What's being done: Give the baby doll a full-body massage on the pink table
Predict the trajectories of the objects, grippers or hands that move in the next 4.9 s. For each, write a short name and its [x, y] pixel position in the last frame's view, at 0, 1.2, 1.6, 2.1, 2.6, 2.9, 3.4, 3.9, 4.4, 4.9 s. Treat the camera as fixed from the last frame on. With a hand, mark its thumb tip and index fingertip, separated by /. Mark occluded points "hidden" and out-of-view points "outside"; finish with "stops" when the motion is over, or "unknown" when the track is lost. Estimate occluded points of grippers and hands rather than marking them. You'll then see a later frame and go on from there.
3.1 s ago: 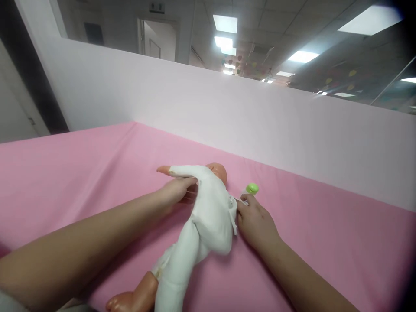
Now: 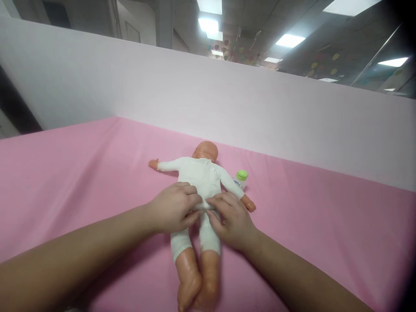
baby doll with white cloth body: [200, 184] [202, 187] [203, 188] [202, 188] [202, 189] [202, 189] [201, 189] [201, 200] stops
left hand: [198, 210]/[198, 207] [196, 204]/[198, 209] [196, 202]/[199, 202] [197, 203]/[199, 204] [197, 204]/[202, 202] [197, 202]/[200, 201] [197, 203]/[203, 195] [200, 203]/[199, 206] [199, 206]/[205, 204] [199, 206]/[207, 198]
right hand: [211, 211]/[206, 201] [207, 216]/[203, 210] [208, 215]/[204, 202] [208, 216]/[203, 202] [208, 216]/[203, 199] [207, 215]/[203, 197] [207, 213]/[204, 193] [210, 206]/[208, 213] [212, 208]/[205, 204] [212, 208]/[205, 197]

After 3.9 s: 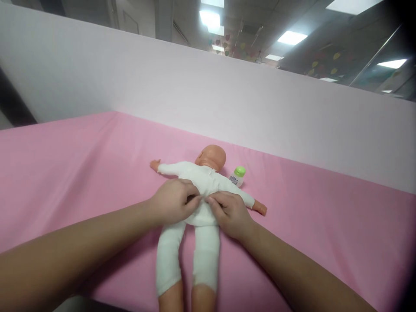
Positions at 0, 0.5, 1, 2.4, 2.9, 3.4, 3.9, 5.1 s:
baby doll with white cloth body: [200, 195] [200, 195] [200, 194] [200, 194] [200, 205] [199, 209] stops
left hand: [199, 198]/[198, 201] [198, 201]/[204, 199] [198, 201]/[206, 193] [200, 200]/[208, 185] [202, 204]/[205, 202] [203, 201]/[204, 198] [202, 203]/[205, 196] [201, 204]/[209, 189]
right hand: [209, 201]/[207, 208] [210, 203]/[204, 199] [211, 203]/[204, 192] [211, 201]/[207, 184] [208, 202]/[207, 202] [209, 203]/[205, 196] [209, 202]/[205, 193] [209, 202]/[206, 188]

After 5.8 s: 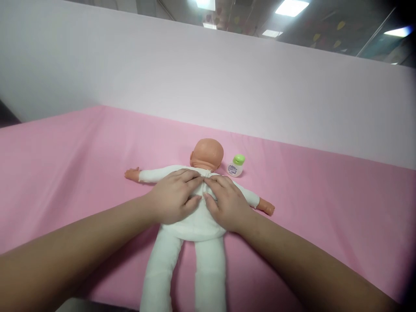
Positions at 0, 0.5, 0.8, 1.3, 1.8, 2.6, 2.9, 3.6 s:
left hand: [198, 196]/[207, 180] [198, 197]/[207, 180] [199, 196]/[207, 177] [199, 194]/[206, 175] [200, 194]/[205, 174] [201, 193]/[207, 174] [202, 193]/[207, 174] [203, 193]/[212, 172]

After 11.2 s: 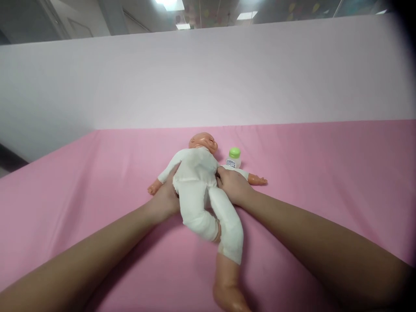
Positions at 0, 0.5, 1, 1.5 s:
baby doll with white cloth body: [196, 172] [194, 177] [193, 179] [193, 181]
right hand: [215, 176]/[217, 179] [216, 178]/[218, 181] [216, 178]/[216, 179] [204, 197]/[199, 184]

